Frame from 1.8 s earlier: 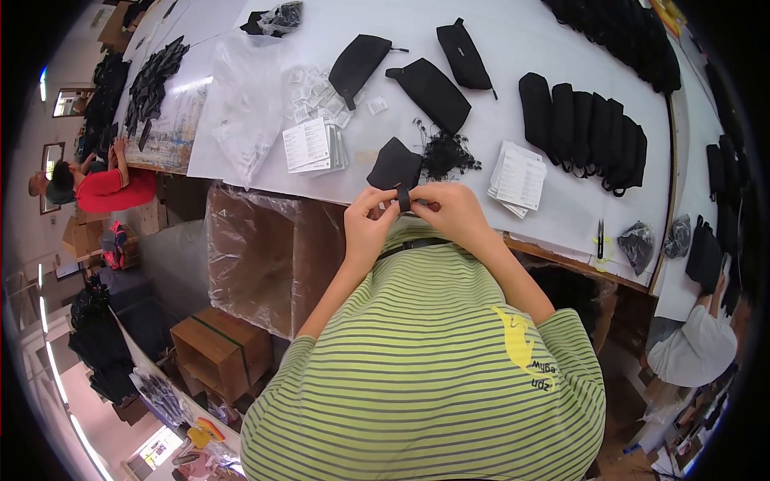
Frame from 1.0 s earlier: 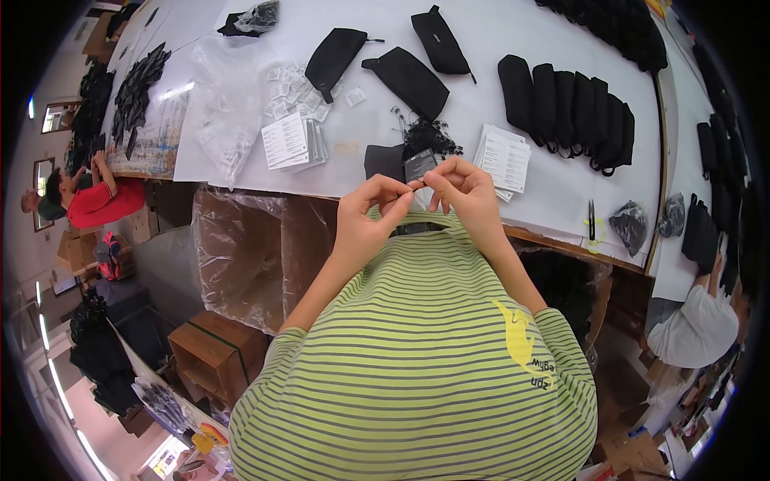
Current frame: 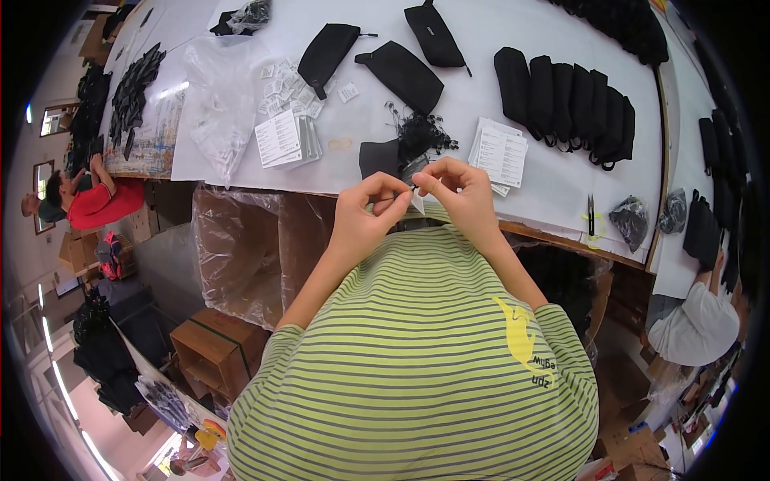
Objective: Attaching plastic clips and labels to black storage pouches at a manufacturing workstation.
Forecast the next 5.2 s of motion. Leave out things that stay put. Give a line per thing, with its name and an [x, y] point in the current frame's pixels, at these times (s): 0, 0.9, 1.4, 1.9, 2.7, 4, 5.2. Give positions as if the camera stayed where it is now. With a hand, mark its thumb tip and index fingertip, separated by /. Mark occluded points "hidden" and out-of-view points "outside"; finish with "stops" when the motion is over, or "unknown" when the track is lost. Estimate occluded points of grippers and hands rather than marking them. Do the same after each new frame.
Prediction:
black zippered pouch: [380, 158] [404, 178] [387, 170] [423, 205] [438, 173] [427, 218] [419, 210]
black and white hang tag: [415, 170] [451, 152] [446, 171] hidden hidden hidden [531, 129]
left hand: [406, 198]/[403, 196] [386, 178]/[410, 159] [368, 179]/[369, 168] [413, 247]/[429, 232] [414, 190]/[424, 184] [400, 242]/[401, 225] [396, 231]/[399, 216]
right hand: [418, 180]/[421, 182] [446, 170]/[451, 176] [467, 185]/[469, 191] [450, 194]/[444, 180] [464, 194]/[466, 180] [480, 243]/[467, 189] [538, 125]/[525, 132]

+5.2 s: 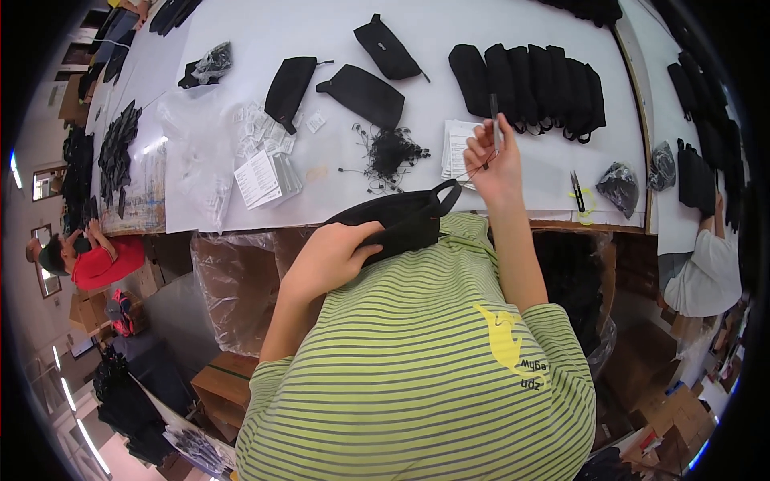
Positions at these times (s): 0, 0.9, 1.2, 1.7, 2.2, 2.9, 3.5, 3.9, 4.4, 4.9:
black zippered pouch: [397, 225] [398, 209] [388, 198] [424, 146] [408, 151] [317, 136] [325, 149] [318, 144] [359, 132] [436, 183]
small white desiccant sachet: [315, 123] [315, 123] [315, 123] [318, 124] [403, 136] hidden hidden hidden hidden hidden
left hand: [378, 249]/[380, 234] [388, 210]/[392, 196] [349, 138]/[346, 127] [322, 132]/[317, 123] [386, 133]/[382, 118] [341, 138]/[348, 126] [326, 167]/[365, 140] [325, 149]/[347, 133] [362, 137]/[362, 120] [433, 181]/[426, 166]
right hand: [501, 115]/[489, 125] [409, 203]/[431, 199] [425, 216]/[430, 201] [457, 182]/[463, 166] [438, 178]/[441, 166] [388, 181]/[405, 165] [392, 197]/[376, 150] [396, 193]/[403, 173] [438, 159]/[423, 177] [485, 115]/[479, 100]

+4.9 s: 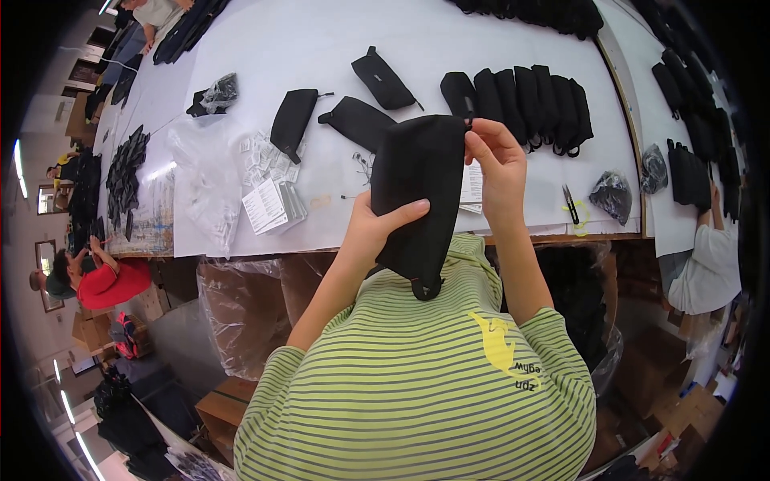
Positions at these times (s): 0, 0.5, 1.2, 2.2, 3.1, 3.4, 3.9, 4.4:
black zippered pouch: [419, 195] [377, 172] [384, 161] [588, 114] [596, 121] stops
black string with plastic clip: hidden hidden hidden hidden [368, 187] [367, 192] [389, 197] [412, 180]
left hand: [424, 201]/[419, 188] [372, 161]/[385, 157] [375, 168]/[390, 156] [372, 219]/[363, 215] [356, 188]/[358, 183] [360, 185]/[363, 181] [390, 207]/[390, 210] [305, 193]/[285, 187]
right hand: [468, 136]/[462, 123] [414, 207]/[421, 202] [414, 194]/[423, 162] [598, 129]/[595, 133] [375, 195]/[377, 192] [373, 202]/[377, 197] [390, 173]/[382, 185] [415, 171]/[420, 199]

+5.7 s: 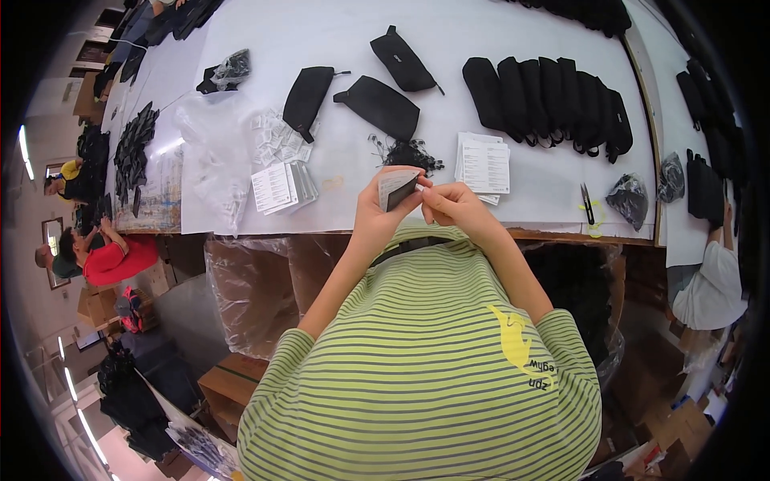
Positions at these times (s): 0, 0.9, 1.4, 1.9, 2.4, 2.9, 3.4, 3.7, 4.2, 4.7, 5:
black zippered pouch: [307, 99] [307, 99] [307, 99] [307, 99] [307, 99] [364, 149] [382, 176] stops
black and white hang tag: [398, 189] [404, 196] [411, 215] [404, 181] [418, 165] [409, 174] [416, 199] [420, 215] [420, 184] stops
black string with plastic clip: [423, 188] [426, 177] [425, 187] [410, 167] [433, 170] [418, 176] [400, 205] [393, 197] [406, 199] stops
left hand: [422, 194]/[418, 172] [415, 188]/[408, 189] [404, 185]/[415, 190] [399, 163]/[402, 164] [312, 133]/[306, 137] [369, 166]/[369, 162] [391, 209]/[394, 198] [378, 198]/[376, 193] [399, 204]/[398, 201] [409, 210]/[405, 210] [408, 208]/[405, 209]
right hand: [424, 190]/[430, 221] [430, 182]/[433, 177] [430, 191]/[433, 186] [421, 177]/[423, 182] [433, 169]/[434, 175] [419, 179]/[420, 179] [405, 211]/[405, 206] [406, 200]/[409, 200] [427, 188]/[432, 186] [420, 187]/[425, 197] [417, 189]/[421, 195]

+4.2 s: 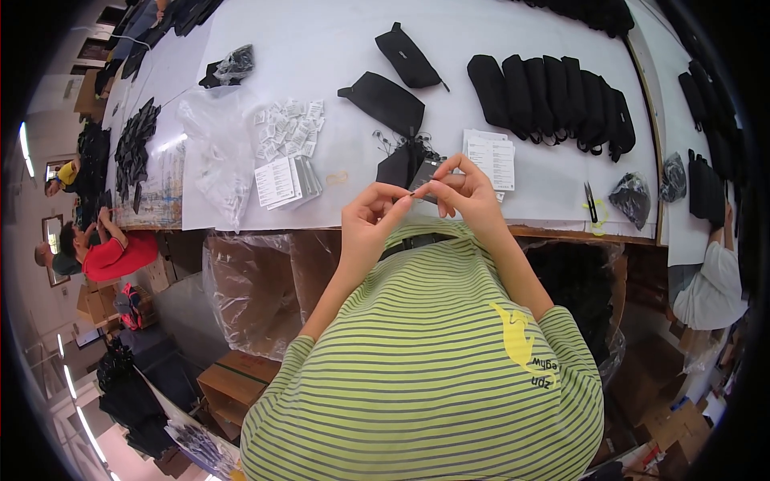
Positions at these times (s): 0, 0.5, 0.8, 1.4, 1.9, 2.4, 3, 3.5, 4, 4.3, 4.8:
black zippered pouch: [397, 168] [396, 167] [395, 166] [397, 167] [405, 190] [421, 180] [416, 182] [420, 190] [422, 194] stops
black and white hang tag: [427, 178] [423, 175] [422, 174] [423, 174] [433, 166] [437, 154] [428, 147] [443, 148] [458, 150] [462, 147] [465, 142]
black string with plastic clip: [413, 194] [419, 190] [416, 190] [411, 189] [416, 181] [448, 179] [461, 173] [472, 172] [483, 170] [490, 169] [506, 175]
right hand: [434, 182]/[439, 180] [427, 181]/[432, 191] [424, 183]/[427, 189] [419, 187]/[421, 191] [428, 182]/[430, 185] [464, 174]/[464, 183] [482, 166]/[482, 176] unknown

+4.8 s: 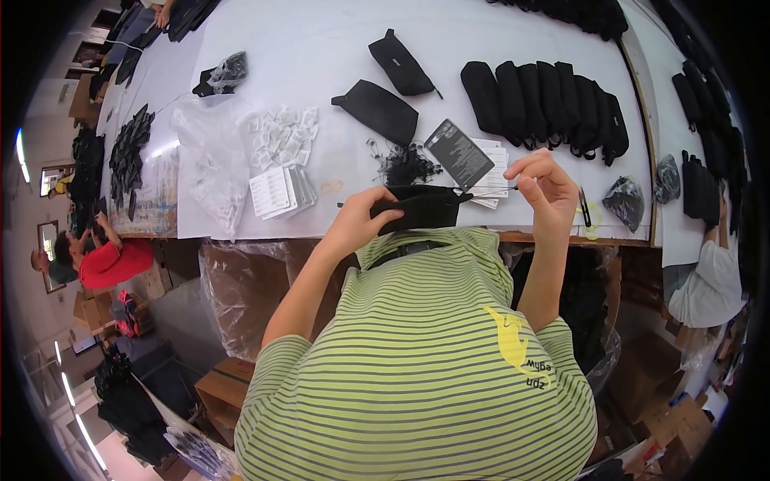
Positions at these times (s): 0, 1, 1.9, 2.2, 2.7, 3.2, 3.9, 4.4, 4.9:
black zippered pouch: [417, 208] [380, 215] [434, 234] [430, 233] [426, 232] [426, 231] [416, 218] [427, 217] [432, 199]
black and white hang tag: [458, 154] [467, 199] [565, 139] [565, 114] [500, 148] [491, 146] [503, 119] hidden hidden
black string with plastic clip: [499, 186] [441, 176] [519, 183] [519, 161] hidden hidden [488, 167] hidden hidden
left hand: [399, 214]/[392, 206] [363, 209]/[363, 206] [408, 237]/[406, 227] [405, 237]/[410, 229] [404, 238]/[400, 224] [407, 239]/[403, 226] [400, 228]/[395, 217] [419, 223]/[419, 212] [300, 139]/[294, 133]
right hand: [517, 177]/[519, 180] [459, 199]/[458, 187] [590, 123]/[573, 131] [583, 100]/[566, 111] [506, 146]/[494, 151] [500, 148]/[476, 148] [515, 122]/[506, 135] [433, 218]/[442, 208] [451, 211]/[461, 205]

